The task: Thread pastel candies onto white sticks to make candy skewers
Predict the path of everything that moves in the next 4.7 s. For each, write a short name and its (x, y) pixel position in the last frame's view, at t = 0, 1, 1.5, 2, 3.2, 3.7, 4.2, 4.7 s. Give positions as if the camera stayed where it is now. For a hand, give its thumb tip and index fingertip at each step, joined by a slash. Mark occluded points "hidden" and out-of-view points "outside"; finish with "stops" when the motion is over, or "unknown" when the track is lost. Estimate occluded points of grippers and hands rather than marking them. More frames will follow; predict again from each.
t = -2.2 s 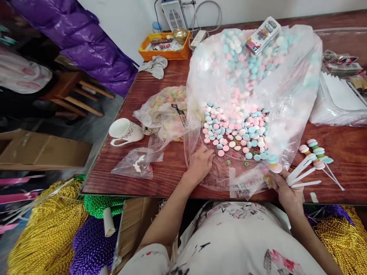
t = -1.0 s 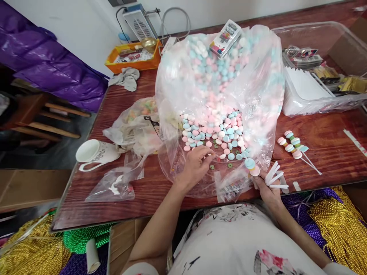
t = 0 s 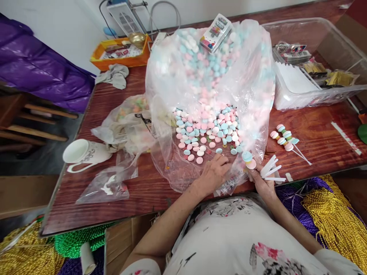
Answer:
bunch of white sticks: (270, 170) (231, 189) (239, 187) (269, 166) (239, 173) (234, 175) (234, 179) (233, 179)
pastel candy skewer: (249, 161) (218, 175) (220, 177) (251, 159) (225, 167) (219, 167) (219, 169) (216, 171)
green candy ring: hidden (201, 165) (212, 168) (247, 152) (222, 163) (217, 163) (216, 166) (214, 167)
pink and blue round candy: hidden hidden hidden hidden (207, 153) (204, 157) (204, 157) (204, 161)
left hand: (227, 168)/(230, 170) (203, 169)/(199, 165) (213, 170)/(214, 164) (222, 152)/(224, 150) (206, 155)/(204, 149) (207, 165)/(201, 156) (203, 163)/(198, 153) (206, 169)/(202, 160)
right hand: (250, 169)/(248, 174) (231, 186)/(221, 182) (227, 185)/(226, 191) (250, 169)/(248, 172) (238, 177)/(238, 184) (234, 178)/(229, 183) (236, 182)/(228, 184) (232, 182)/(231, 189)

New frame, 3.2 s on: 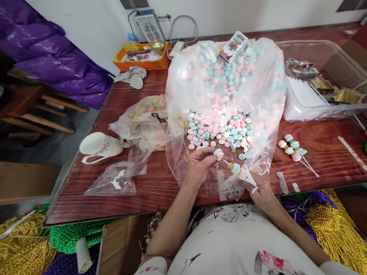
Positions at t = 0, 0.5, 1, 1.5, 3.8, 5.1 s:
bunch of white sticks: (248, 177) (242, 178) (243, 182) (241, 183) (274, 166) (267, 191)
pastel candy skewer: (237, 169) (232, 169) (232, 172) (229, 173) (302, 147) (302, 147)
green candy ring: (231, 166) (226, 165) (225, 169) (223, 169) hidden hidden
pink and blue round candy: (218, 154) (216, 158) (215, 158) (216, 162) hidden hidden
left hand: (218, 156)/(215, 151) (218, 166)/(213, 157) (213, 164)/(210, 154) (216, 170)/(216, 160) (205, 160)/(212, 155) (222, 165)/(219, 157)
right hand: (247, 181)/(246, 188) (242, 181)/(237, 186) (244, 185)/(236, 187) (240, 185)/(239, 192) (265, 171)/(266, 157) (253, 184)/(247, 179)

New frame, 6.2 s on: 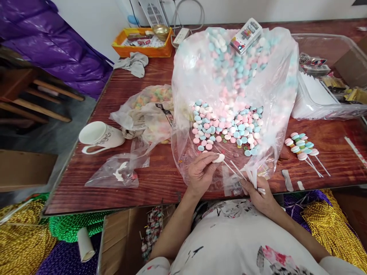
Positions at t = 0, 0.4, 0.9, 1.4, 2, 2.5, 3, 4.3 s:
bunch of white sticks: (253, 180) (248, 186) (256, 183) (260, 185) (266, 175) (285, 165) (275, 168) (253, 184)
white skewer stick: (233, 170) (232, 170) (233, 172) (231, 174) (239, 163) (266, 158) (259, 161) (236, 170)
white round candy: (219, 158) (218, 159) (217, 161) (218, 160) (245, 168) (267, 160) (261, 164) (241, 174)
left hand: (218, 164)/(219, 157) (214, 163)/(215, 157) (219, 165)/(217, 157) (219, 165)/(216, 159) (241, 181)/(249, 170) (242, 149)/(247, 150) (231, 148)/(232, 152) (224, 164)/(225, 157)
right hand: (241, 182)/(241, 188) (246, 187)/(234, 175) (245, 185)/(238, 180) (239, 186)/(232, 181) (246, 176)/(243, 180) (268, 167)/(268, 174) (265, 173)/(265, 180) (249, 184)/(243, 186)

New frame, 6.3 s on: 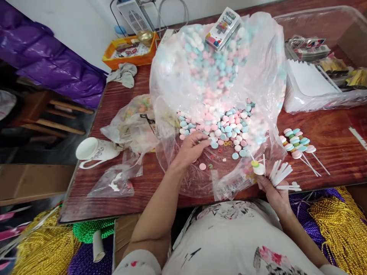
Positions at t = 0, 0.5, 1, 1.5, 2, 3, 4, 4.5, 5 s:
bunch of white sticks: (279, 176) (247, 177) (241, 185) (239, 186) (239, 184) (276, 175) (254, 180) (242, 185) (240, 189)
white skewer stick: (256, 163) (231, 170) (224, 173) (221, 175) (218, 174) (256, 164) (240, 171) (227, 173) (223, 177)
white round candy: (259, 169) (236, 174) (230, 177) (227, 178) (224, 178) (259, 168) (244, 175) (232, 177) (229, 181)
green candy ring: (255, 163) (231, 170) (224, 173) (221, 174) (219, 174) (255, 164) (239, 171) (227, 173) (224, 177)
blue round candy: (214, 144) (216, 154) (208, 161) (211, 165) (207, 166) (253, 158) (235, 167) (224, 169) (221, 173)
yellow candy ring: hidden hidden hidden hidden hidden hidden (217, 158) (217, 166) (213, 168)
left hand: (215, 142)/(216, 142) (215, 156)/(214, 147) (210, 168)/(207, 160) (208, 173)/(212, 168) (207, 171)/(205, 158) (229, 148)/(232, 150) (220, 161)/(219, 157) (215, 175)/(220, 170) (215, 172)/(217, 166)
right hand: (258, 177)/(258, 182) (241, 182)/(237, 184) (235, 186)/(229, 188) (232, 186)/(225, 187) (227, 186)/(228, 195) (259, 178)/(256, 180) (246, 184)/(243, 187) (238, 186)/(233, 191) (234, 189)/(229, 190)

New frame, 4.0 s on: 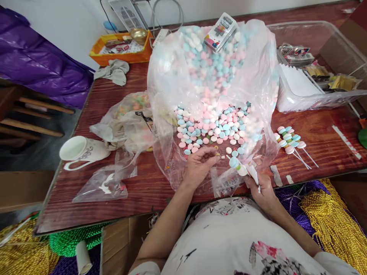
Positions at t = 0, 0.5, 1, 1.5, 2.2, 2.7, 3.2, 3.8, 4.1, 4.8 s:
bunch of white sticks: (253, 174) (242, 180) (240, 183) (281, 168) (268, 174) (262, 173) (263, 173) (246, 181) (244, 181) (241, 176)
white skewer stick: (239, 167) (227, 169) (224, 173) (261, 158) (252, 163) (248, 164) (249, 165) (227, 171) (226, 172) (220, 170)
white round candy: (243, 170) (232, 173) (229, 177) (264, 162) (255, 167) (252, 168) (252, 168) (234, 175) (232, 175) (226, 173)
green candy ring: (238, 167) (227, 169) (224, 173) (261, 158) (251, 163) (248, 164) (249, 165) (229, 171) (228, 173) (221, 170)
blue round candy: (234, 163) (224, 165) (220, 169) (259, 154) (249, 159) (245, 161) (246, 161) (226, 168) (224, 169) (218, 166)
yellow candy ring: (217, 154) (218, 162) (214, 164) (256, 148) (244, 154) (239, 155) (241, 155) (219, 163) (217, 164) hidden
blue and white round candy: hidden hidden hidden hidden hidden (229, 154) (229, 159) (211, 156) (209, 158) (210, 159)
left hand: (220, 157)/(219, 154) (215, 170)/(220, 165) (217, 167)/(218, 161) (237, 159)/(237, 156) (229, 153)/(230, 153) (227, 161)/(230, 161) (227, 160)/(231, 160) (213, 163)/(208, 154) (211, 163)/(207, 156) (209, 167)/(210, 159)
right hand: (246, 179)/(242, 182) (237, 181)/(233, 186) (234, 184)/(229, 186) (263, 169)/(261, 175) (258, 174)/(256, 177) (254, 175)/(250, 176) (255, 176)/(253, 180) (239, 183)/(233, 183) (237, 185)/(232, 185) (230, 179)/(228, 185)

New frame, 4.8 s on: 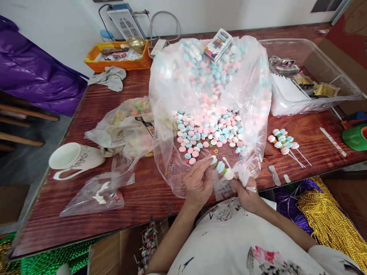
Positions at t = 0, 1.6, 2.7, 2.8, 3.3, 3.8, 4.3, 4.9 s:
bunch of white sticks: (243, 176) (278, 173) (270, 171) (269, 171) (271, 169) (268, 190) (235, 183) (236, 182)
white skewer stick: (224, 170) (297, 138) stops
white skewer stick: hidden hidden (250, 162) (249, 162) (253, 160) (245, 172) (222, 173) (222, 174)
white round candy: (229, 174) (303, 143) stops
blue round candy: (220, 167) (297, 137) stops
white round candy: hidden hidden (230, 157) (230, 157) (225, 160) (221, 163) (208, 163) (212, 165)
left hand: (213, 168)/(214, 160) (222, 145)/(220, 146) (232, 162)/(234, 164) (233, 162)/(234, 163) (231, 164)/(233, 167) (224, 167)/(223, 161) (210, 167)/(206, 161) (211, 171)/(213, 165)
right hand: (233, 180)/(231, 186) (254, 170)/(251, 170) (254, 170)/(249, 172) (253, 171)/(248, 173) (256, 169)/(249, 170) (247, 183)/(239, 179) (235, 185)/(224, 184) (236, 185)/(225, 186)

